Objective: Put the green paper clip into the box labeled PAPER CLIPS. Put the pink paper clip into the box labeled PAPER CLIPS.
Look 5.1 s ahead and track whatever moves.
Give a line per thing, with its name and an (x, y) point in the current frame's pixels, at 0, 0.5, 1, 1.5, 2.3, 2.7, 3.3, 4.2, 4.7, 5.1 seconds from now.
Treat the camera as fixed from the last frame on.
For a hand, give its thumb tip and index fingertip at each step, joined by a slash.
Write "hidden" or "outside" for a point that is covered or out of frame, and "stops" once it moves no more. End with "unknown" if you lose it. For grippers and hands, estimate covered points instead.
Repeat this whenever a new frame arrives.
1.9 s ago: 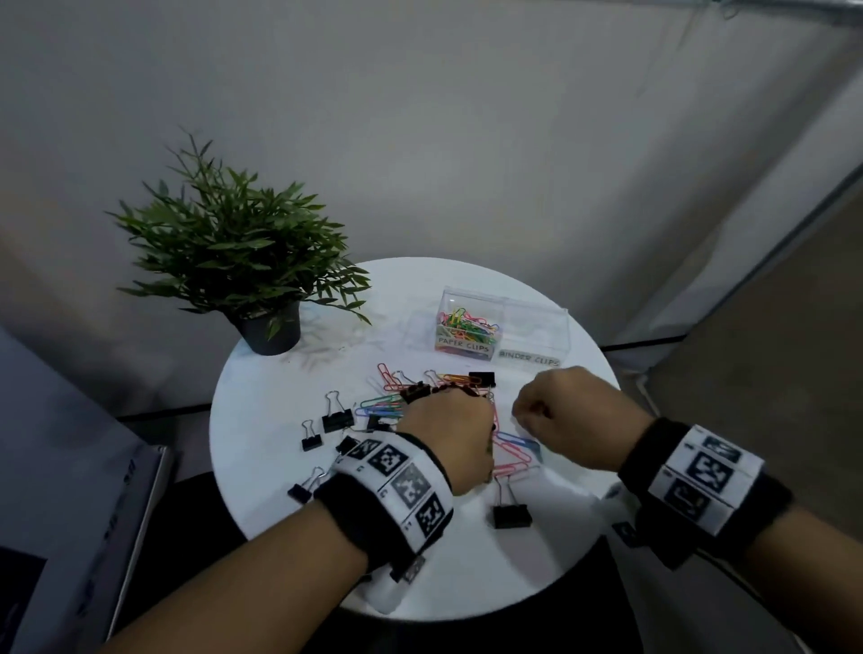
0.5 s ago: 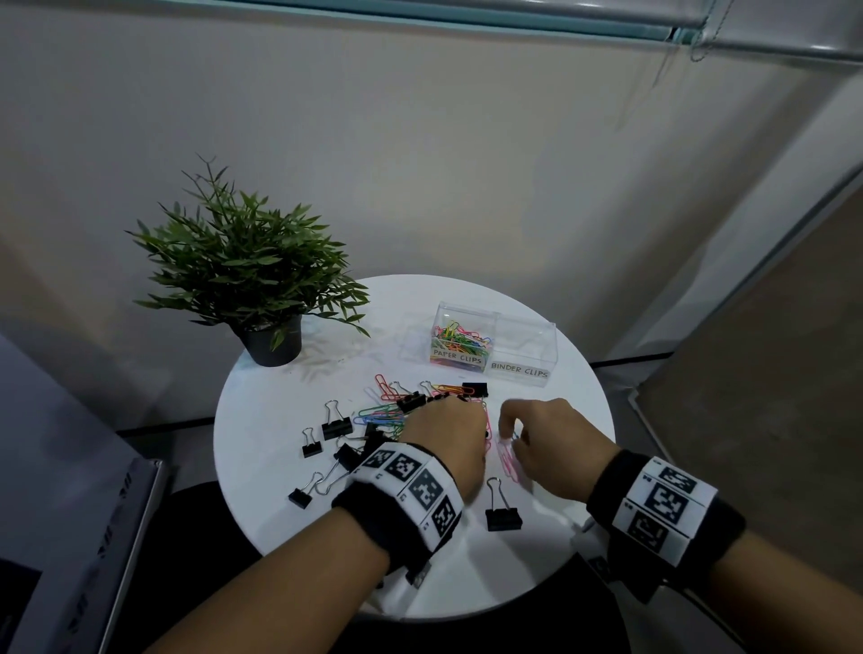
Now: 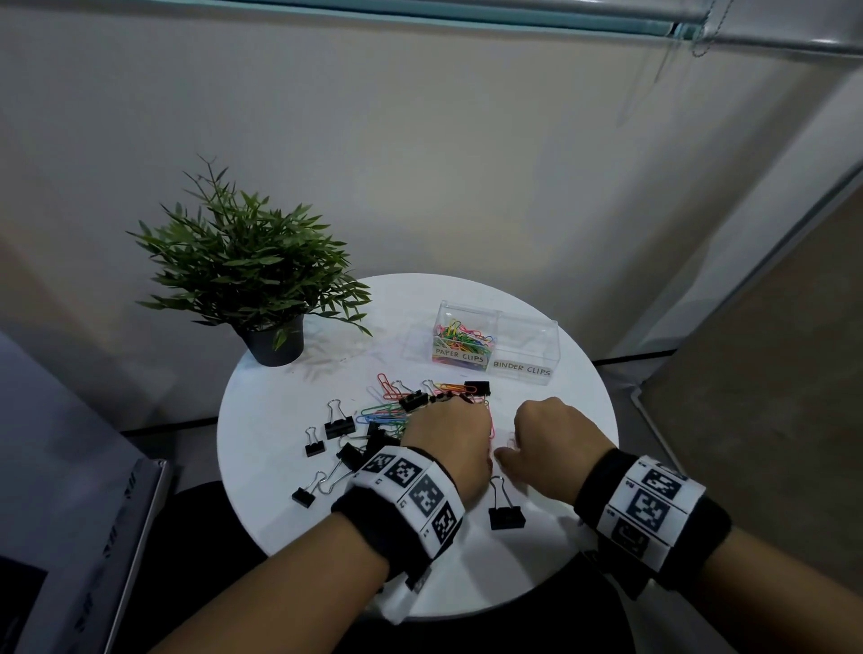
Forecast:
pink paper clip: (509, 451) (509, 451) (509, 451) (509, 451) (509, 451) (512, 447) (516, 442) (510, 432) (503, 314) (470, 322)
left hand: (483, 437)/(476, 431) (474, 441)/(466, 436) (459, 348)/(456, 361) (460, 326)/(465, 321) (440, 433)/(440, 433) (458, 442)/(473, 441) (451, 451)/(454, 464) (465, 348)/(455, 364) (466, 326)/(463, 326) (433, 350)/(442, 357)
right hand: (499, 440)/(531, 439) (517, 447)/(530, 451) (517, 383)/(522, 390) (488, 322)/(486, 329) (527, 454)/(533, 459) (543, 451)/(519, 447) (540, 426)/(527, 440) (529, 433)/(535, 442) (512, 326)/(506, 312) (475, 325)/(473, 322)

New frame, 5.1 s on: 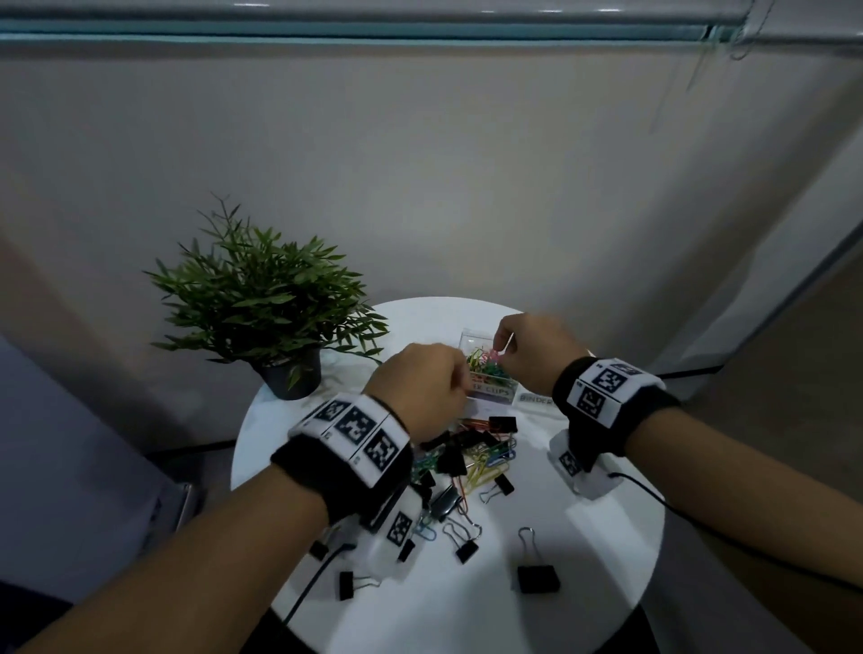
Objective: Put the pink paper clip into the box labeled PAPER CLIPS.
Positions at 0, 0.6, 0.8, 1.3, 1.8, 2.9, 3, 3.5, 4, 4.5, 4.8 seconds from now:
green paper clip: hidden hidden hidden hidden (453, 526) (501, 490) (523, 489) hidden hidden hidden hidden
left hand: (453, 387)/(464, 395) (346, 517)/(350, 510) (397, 599)/(422, 557) (377, 585)/(389, 541) (408, 553)/(444, 544) (379, 511)/(392, 508) (371, 499)/(395, 493) (368, 462)/(395, 458) (370, 427)/(389, 429) (386, 422)/(381, 435) (368, 426)/(367, 434)
right hand: (499, 356)/(497, 353) (496, 541)/(481, 533) (477, 582)/(450, 575) (462, 557)/(448, 549) (488, 584)/(469, 568) (522, 495)/(498, 488) (544, 485)/(507, 492) (510, 494)/(496, 510) (506, 467)/(482, 475) (526, 410)/(488, 401) (456, 397)/(450, 401)

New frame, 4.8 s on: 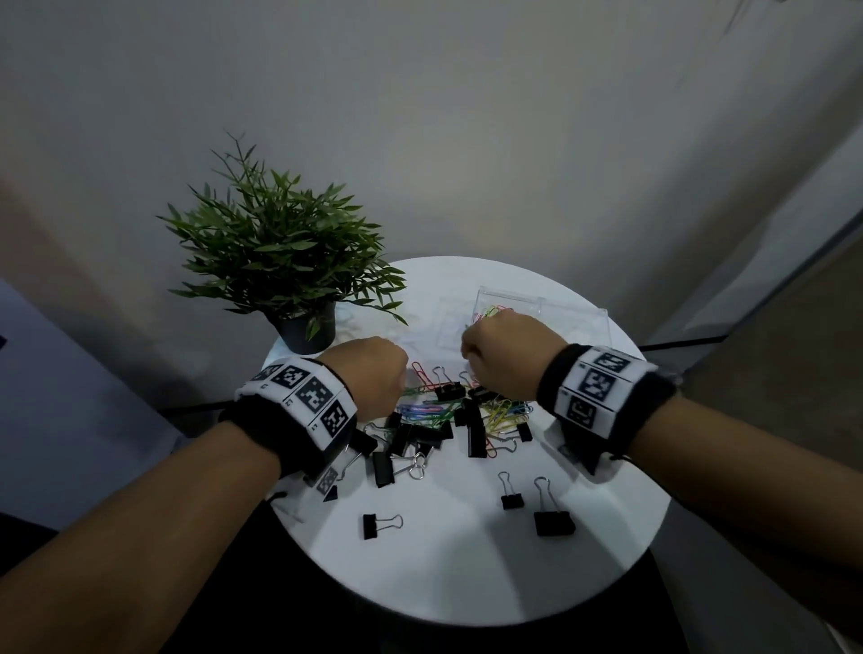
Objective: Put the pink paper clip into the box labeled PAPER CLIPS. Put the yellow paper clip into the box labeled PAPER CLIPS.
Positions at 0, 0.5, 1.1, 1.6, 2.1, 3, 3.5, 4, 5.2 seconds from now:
green paper clip: hidden (391, 369) (506, 290) hidden hidden hidden hidden hidden hidden
red paper clip: (421, 375) (475, 339) (540, 295) hidden hidden hidden hidden hidden hidden
yellow paper clip: hidden hidden hidden hidden hidden hidden hidden (506, 390) (529, 298)
left hand: (386, 379)/(385, 388) (372, 359)/(376, 361) (483, 293)/(482, 301) (499, 309)/(504, 310) (441, 360)/(453, 364) (424, 414)/(428, 401) (419, 406)/(417, 409) (398, 403)/(424, 417) (445, 371)/(446, 381)
right hand: (475, 352)/(468, 357) (423, 361)/(433, 357) (549, 293)/(559, 309) (532, 301)/(544, 310) (520, 317)/(514, 322) (507, 422)/(498, 424) (520, 416)/(520, 426) (514, 397)/(498, 391) (535, 299)/(526, 282)

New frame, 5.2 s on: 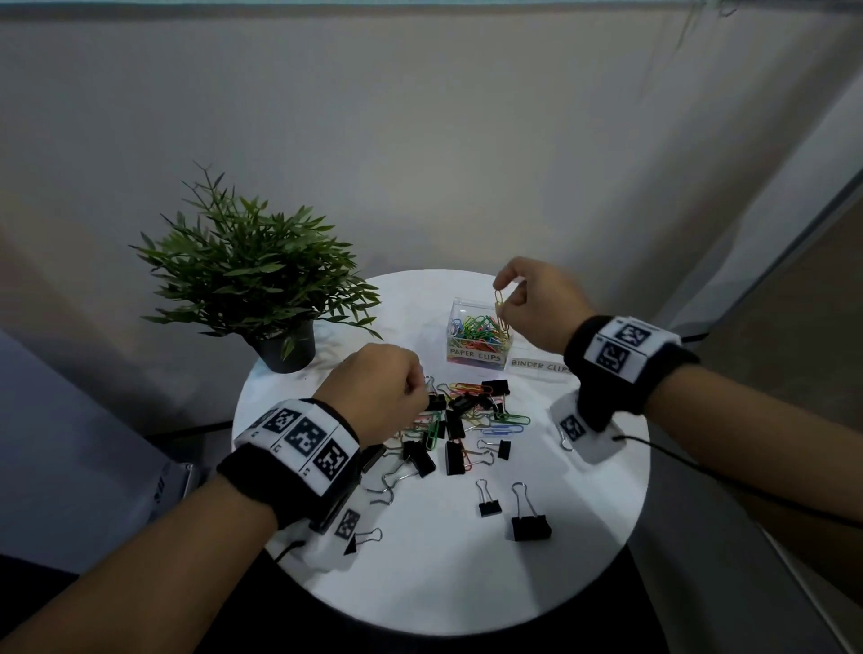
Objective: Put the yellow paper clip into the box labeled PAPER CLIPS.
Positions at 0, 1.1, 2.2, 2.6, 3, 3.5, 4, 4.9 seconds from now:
blue paper clip: (500, 430) (500, 430) (500, 430) (500, 430) (500, 430) (503, 438) (519, 368) (543, 353)
left hand: (419, 383)/(420, 393) (455, 367)/(467, 366) (482, 427)/(474, 433) (466, 393)/(486, 395) (463, 387)/(481, 396) (459, 384)/(475, 391) (473, 331)/(490, 334) (366, 421)/(385, 413)
right hand: (505, 308)/(495, 292) (534, 416)/(513, 415) (543, 424)/(543, 437) (545, 400)/(511, 396) (542, 429)/(537, 433) (541, 442)/(542, 449) (539, 374)/(520, 375) (564, 306)/(547, 314)

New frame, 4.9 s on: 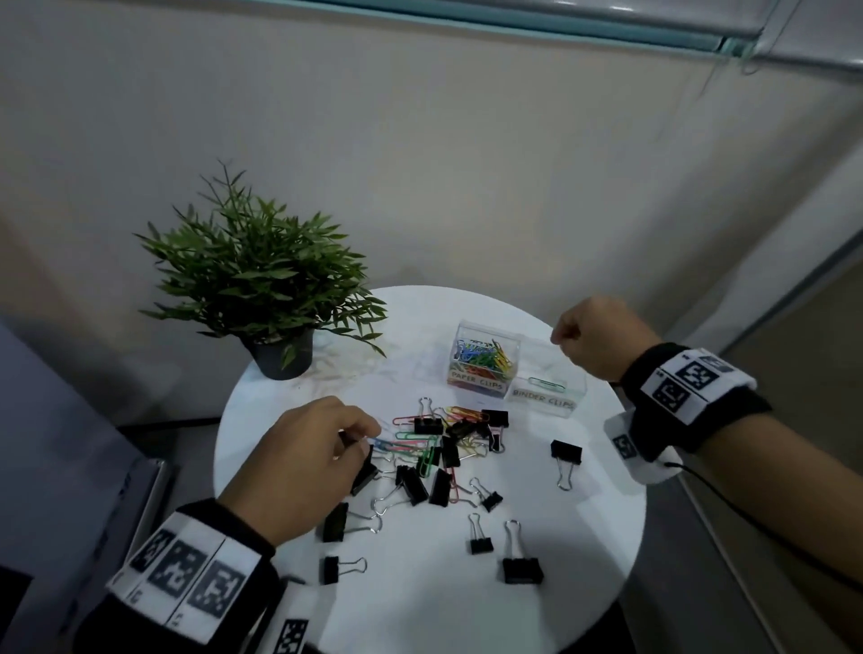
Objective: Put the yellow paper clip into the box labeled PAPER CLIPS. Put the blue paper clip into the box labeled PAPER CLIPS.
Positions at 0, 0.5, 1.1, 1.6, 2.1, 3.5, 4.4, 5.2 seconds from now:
yellow paper clip: hidden hidden hidden hidden hidden (465, 403) hidden (487, 332)
pink paper clip: hidden hidden hidden hidden hidden (408, 439) (410, 415) hidden
left hand: (363, 442)/(383, 436) (360, 467)/(374, 459) (349, 470)/(363, 462) (327, 471)/(343, 464) (391, 431)/(407, 430) (384, 438)/(386, 444) (392, 414)/(389, 425) (450, 356)/(467, 351)
right hand: (572, 341)/(553, 347) (539, 366)/(546, 363) (549, 359)/(552, 366) (479, 342)/(494, 347) (463, 402)/(466, 404) (487, 388)/(466, 398) (486, 405)/(491, 416) (511, 337)/(512, 346)

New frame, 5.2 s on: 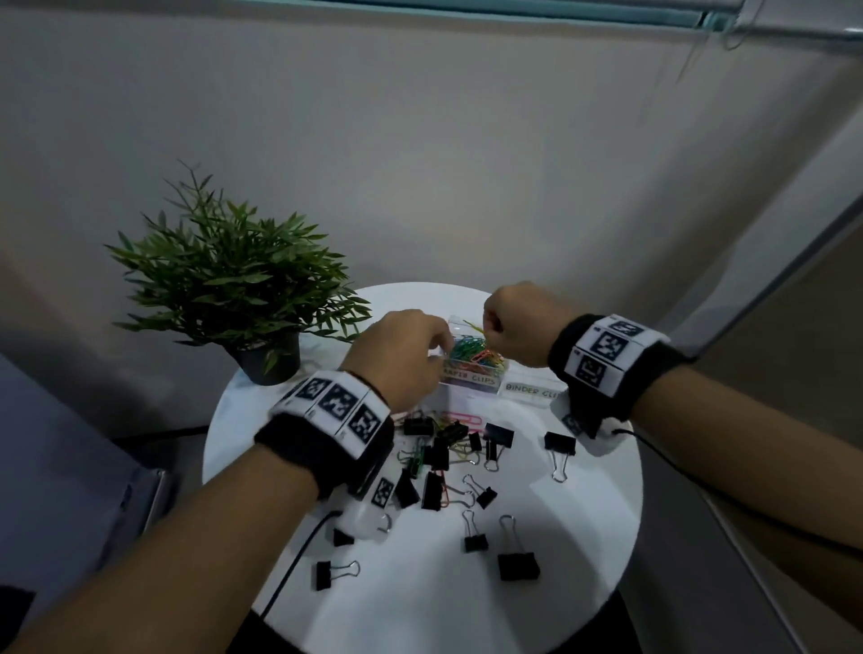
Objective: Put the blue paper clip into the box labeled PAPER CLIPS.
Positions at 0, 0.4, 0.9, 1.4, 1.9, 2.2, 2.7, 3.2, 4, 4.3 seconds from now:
red paper clip: (444, 492) (444, 492) (444, 492) (444, 492) (444, 492) (444, 492) (427, 488) (443, 461) (485, 331) hidden
left hand: (435, 353)/(453, 346) (365, 437)/(377, 432) (356, 444)/(381, 439) (357, 431)/(365, 426) (370, 426)/(392, 432) (388, 444)/(389, 448) (370, 446)/(377, 458) (409, 393)/(412, 398) (443, 339)/(456, 341) (369, 354)/(388, 358)
right hand: (497, 330)/(500, 339) (476, 361)/(461, 359) (429, 444)/(412, 450) (421, 416)/(413, 418) (480, 447)/(456, 455) (469, 462)/(446, 465) (454, 461)/(461, 479) (473, 463)/(469, 470) (509, 339)/(497, 337) (483, 339)/(470, 347)

